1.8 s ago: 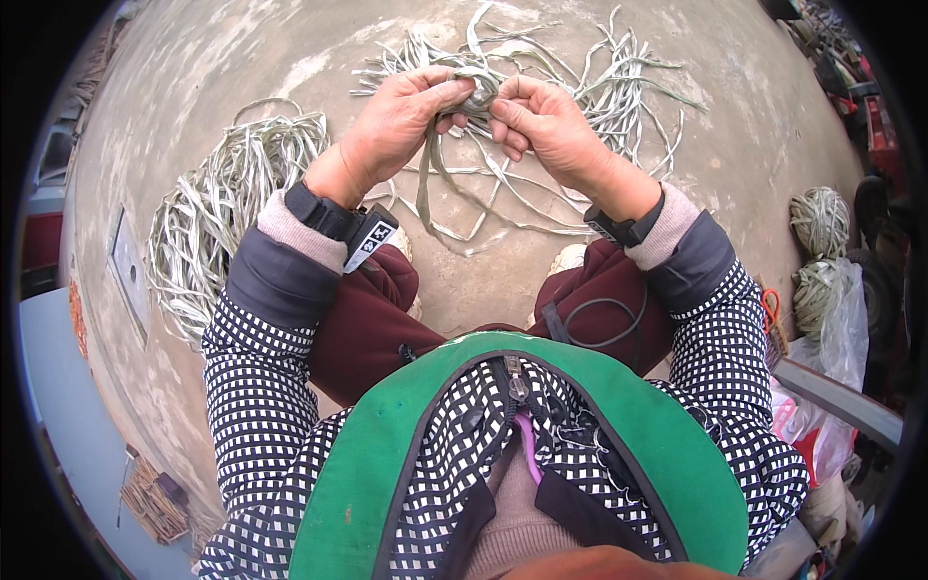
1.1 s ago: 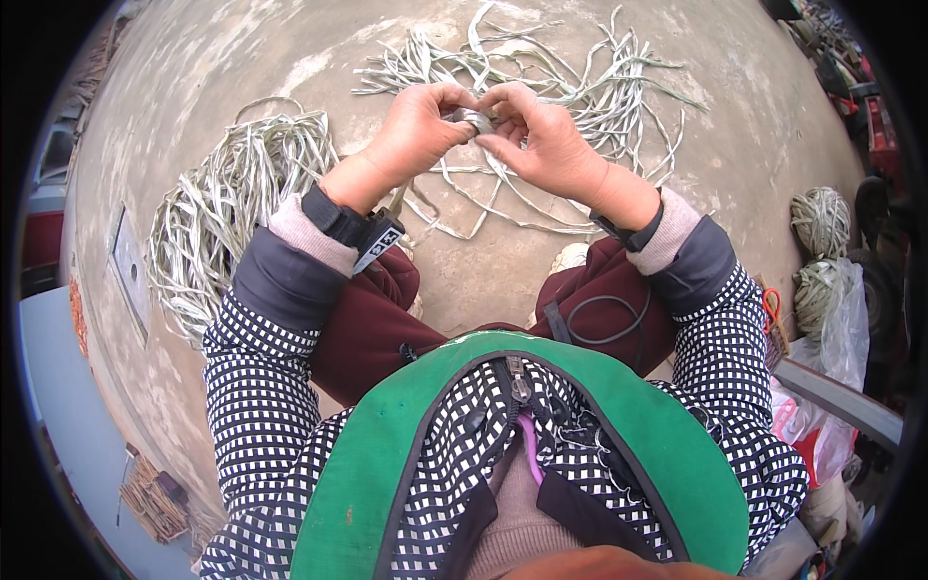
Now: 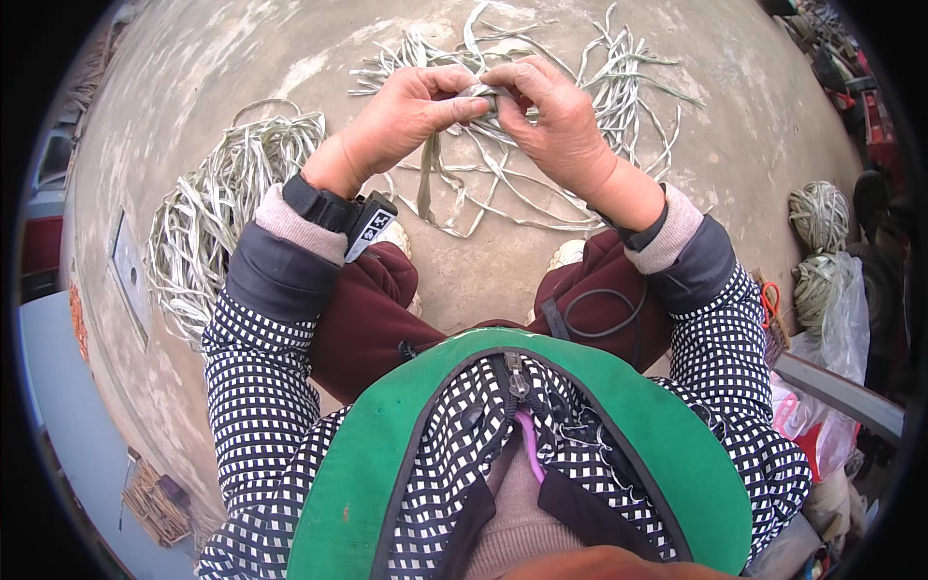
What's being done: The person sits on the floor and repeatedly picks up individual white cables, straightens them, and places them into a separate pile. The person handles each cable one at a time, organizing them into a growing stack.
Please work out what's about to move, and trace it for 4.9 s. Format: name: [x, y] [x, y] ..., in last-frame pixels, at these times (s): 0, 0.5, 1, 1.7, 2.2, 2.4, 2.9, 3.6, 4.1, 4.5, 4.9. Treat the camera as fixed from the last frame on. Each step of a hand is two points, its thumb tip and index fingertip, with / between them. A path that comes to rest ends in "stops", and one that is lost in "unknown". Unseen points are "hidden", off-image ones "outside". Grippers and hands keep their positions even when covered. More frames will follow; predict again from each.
knotted white cable strip: [481, 97] [482, 98] [472, 103] [482, 119] [486, 121] [491, 112] [485, 155] [465, 195] [467, 160] [484, 150] [479, 155]
left hand: [485, 108]/[486, 111] [482, 108]/[489, 94] [477, 127]/[488, 113] [480, 129]/[484, 105] [453, 135]/[451, 125] [450, 125]/[446, 114] [427, 146]/[428, 141] [402, 190]/[402, 186] [413, 163]/[408, 162] [438, 161]/[447, 143] [451, 164]/[425, 171]
right hand: [500, 98]/[494, 81] [502, 99]/[496, 85] [497, 103]/[499, 101] [485, 133]/[501, 151] [520, 113]/[548, 158] [541, 102]/[568, 154] [520, 122]/[490, 163] [511, 170]/[515, 216] [517, 147]/[493, 151] [520, 162]/[511, 144] [516, 161]/[516, 162]

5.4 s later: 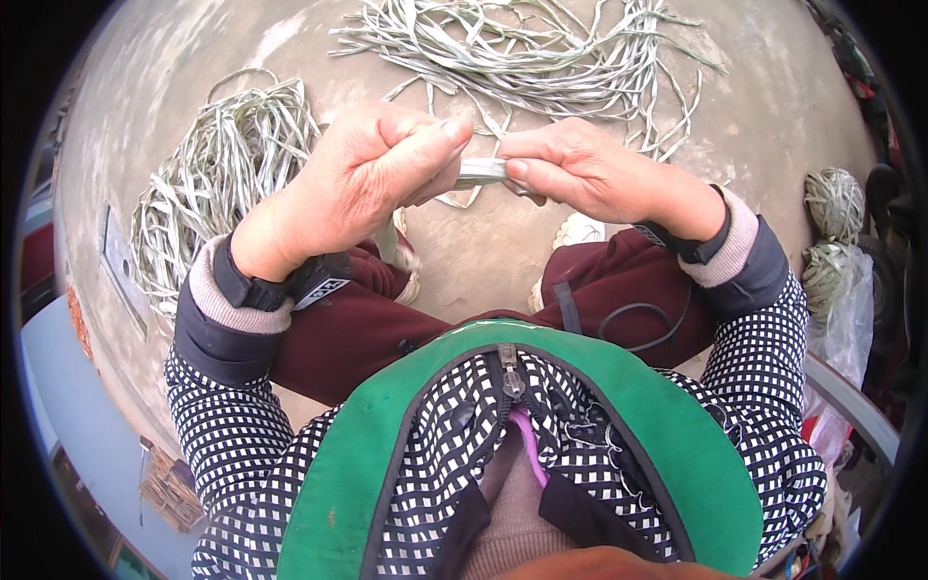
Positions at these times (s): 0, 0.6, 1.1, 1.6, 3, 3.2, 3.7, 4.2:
knotted white cable strip: [478, 171] [458, 159] [466, 104] [464, 118] [469, 162] [458, 133] [452, 110] [479, 118]
left hand: [460, 127]/[415, 195] [438, 87]/[403, 166] [426, 62]/[457, 92] [446, 121]/[468, 110] [424, 62]/[381, 153] [410, 47]/[392, 131] [422, 50]/[415, 66] [473, 148]/[472, 107]
right hand: [509, 175]/[517, 184] [522, 126]/[518, 199] [508, 133]/[521, 116] [520, 131]/[522, 117] [530, 170]/[545, 185] [542, 114]/[511, 134] [520, 119]/[521, 89] [504, 129]/[506, 100]

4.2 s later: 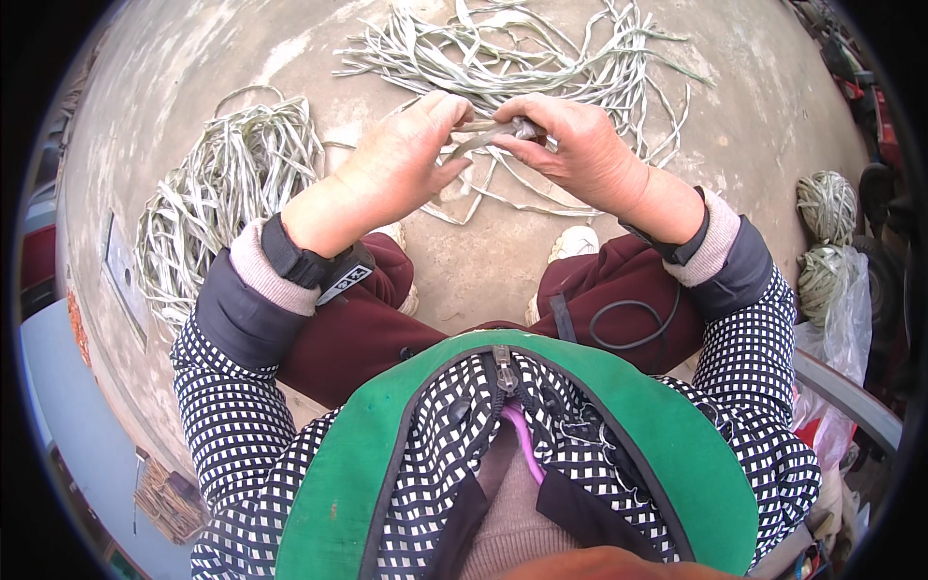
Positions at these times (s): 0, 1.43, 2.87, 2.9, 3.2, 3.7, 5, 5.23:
knotted white cable strip: [476, 135] [485, 228] [473, 259] [473, 261] [468, 215] [443, 172] [467, 188] [473, 194]
left hand: [470, 163]/[469, 124] [479, 214]/[436, 244] [452, 281]/[391, 285] [449, 284]/[388, 287] [445, 216]/[408, 236] [450, 196]/[441, 158] [453, 208]/[465, 151] [452, 212]/[454, 186]
right hand: [498, 144]/[500, 118] [518, 231]/[526, 219] [523, 256]/[533, 247] [524, 258]/[534, 250] [504, 225]/[518, 224] [499, 153]/[502, 194] [499, 194]/[523, 215] [489, 191]/[504, 217]

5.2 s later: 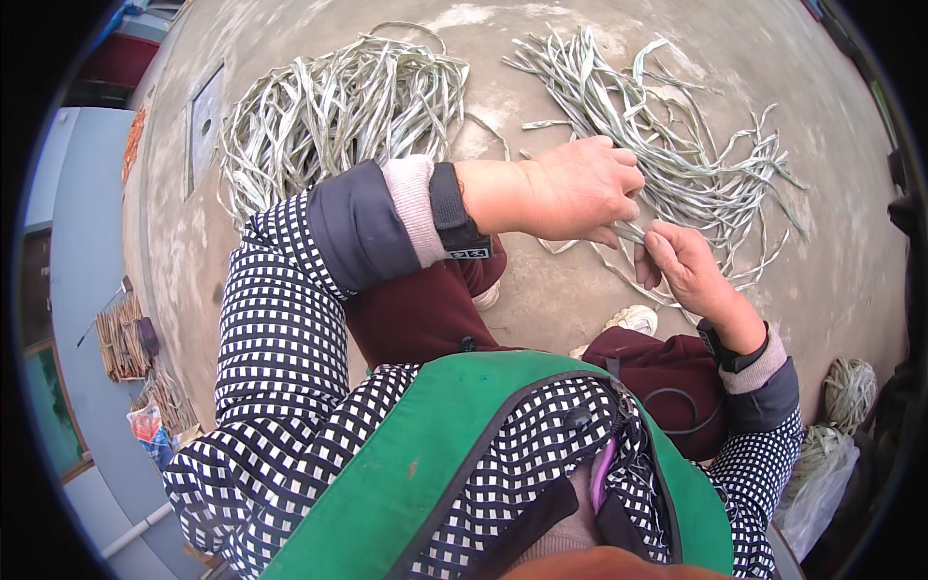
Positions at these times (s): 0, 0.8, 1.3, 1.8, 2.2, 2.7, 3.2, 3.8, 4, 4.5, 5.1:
knotted white cable strip: [628, 231] [269, 102] [285, 125] hidden hidden hidden hidden hidden hidden hidden hidden
long white cable strip: hidden [620, 246] [620, 246] [617, 242] [599, 251] [623, 146] [709, 72] [696, 115] [674, 92] [583, 66] [653, 159]
left hand: [602, 235]/[617, 216] [275, 116]/[272, 120] [281, 145]/[281, 141] [568, 58]/[571, 35] [570, 98]/[561, 87] [615, 156]/[638, 121] [635, 103]/[625, 97] [677, 191]/[672, 185] [677, 150]/[676, 150] [485, 10]/[486, 26] [631, 163]/[620, 162]
right hand: [643, 236]/[639, 262] [674, 235]/[677, 247] [690, 229]/[692, 240] [623, 257]/[622, 252] [609, 258]/[606, 258] [624, 166]/[629, 156] [704, 176]/[692, 179] [683, 165]/[686, 142] [643, 192]/[637, 170] [678, 192]/[686, 192] [684, 193]/[688, 174]

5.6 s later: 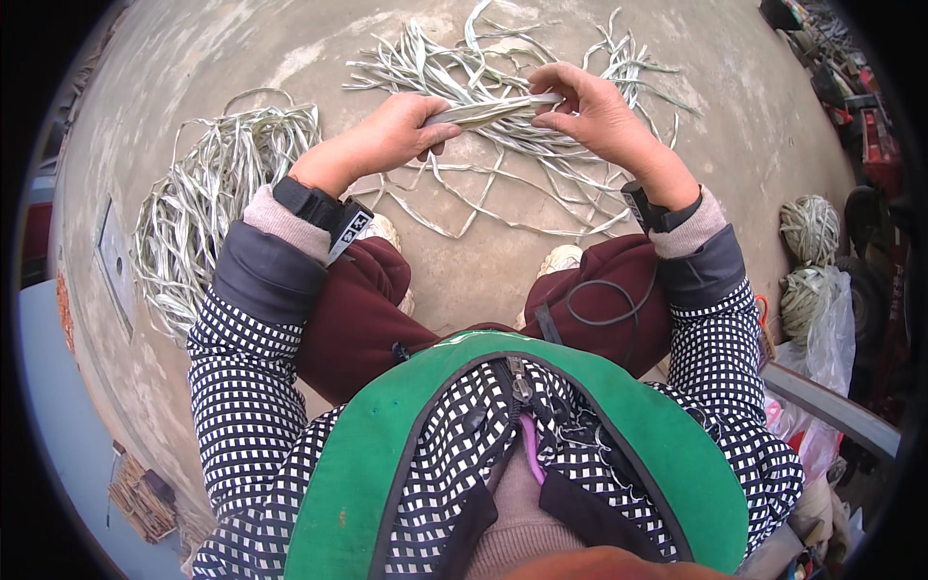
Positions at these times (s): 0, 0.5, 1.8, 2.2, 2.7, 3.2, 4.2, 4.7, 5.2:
long white cable strip: [478, 112] [484, 120] [486, 119] [491, 125] [500, 114] [493, 127] [462, 76] [477, 105] [484, 103]
left hand: [462, 131]/[450, 136] [469, 138]/[458, 149] [479, 114]/[475, 124] [484, 126]/[481, 131] [488, 125]/[481, 150] [487, 134]/[467, 131] [438, 80]/[467, 74] [478, 108]/[495, 128] [483, 112]/[505, 113]
right hand: [534, 117]/[529, 86] [514, 125]/[504, 99] [530, 103]/[521, 84] [527, 99]/[522, 91] [533, 108]/[521, 95] [503, 137]/[517, 129] [497, 123]/[495, 116] [498, 113]/[502, 83] [499, 103]/[486, 88]

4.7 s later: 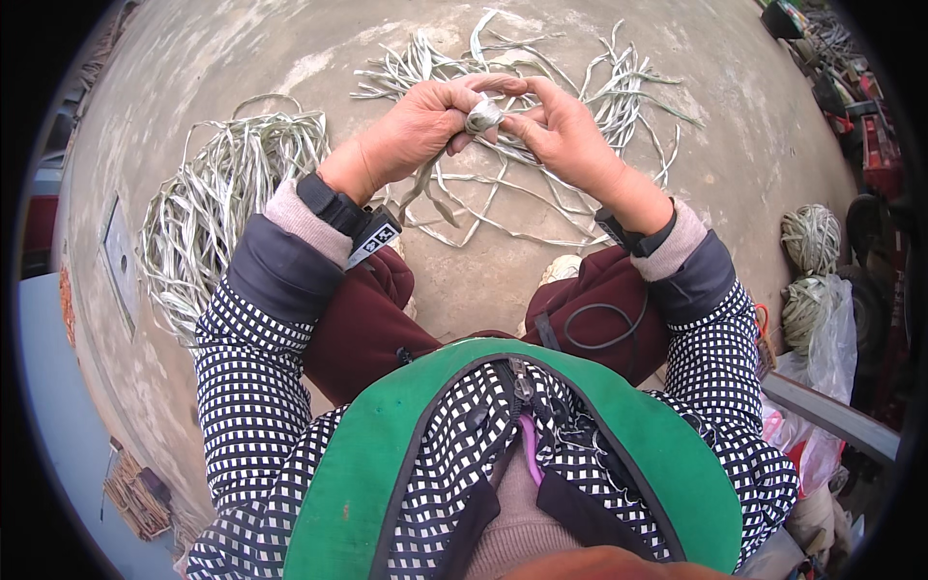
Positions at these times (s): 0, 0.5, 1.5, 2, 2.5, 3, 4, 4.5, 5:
long white cable strip: [481, 115] [489, 112] [491, 133] [496, 136] [486, 106] [493, 96] [493, 107] [488, 110] [497, 107]
left hand: [482, 118]/[499, 137] [488, 122]/[509, 123] [500, 141]/[486, 134] [486, 136]/[506, 113] [487, 112]/[497, 87] [496, 105]/[494, 85] [497, 131]/[503, 115] [508, 132]/[511, 88] [509, 130]/[503, 109]
right hand: [502, 123]/[507, 94] [503, 113]/[490, 98] [503, 120]/[497, 122] [513, 109]/[499, 117] [496, 128]/[510, 101] [512, 105]/[511, 88] [518, 117]/[522, 107] [511, 126]/[517, 117] [528, 106]/[531, 105]

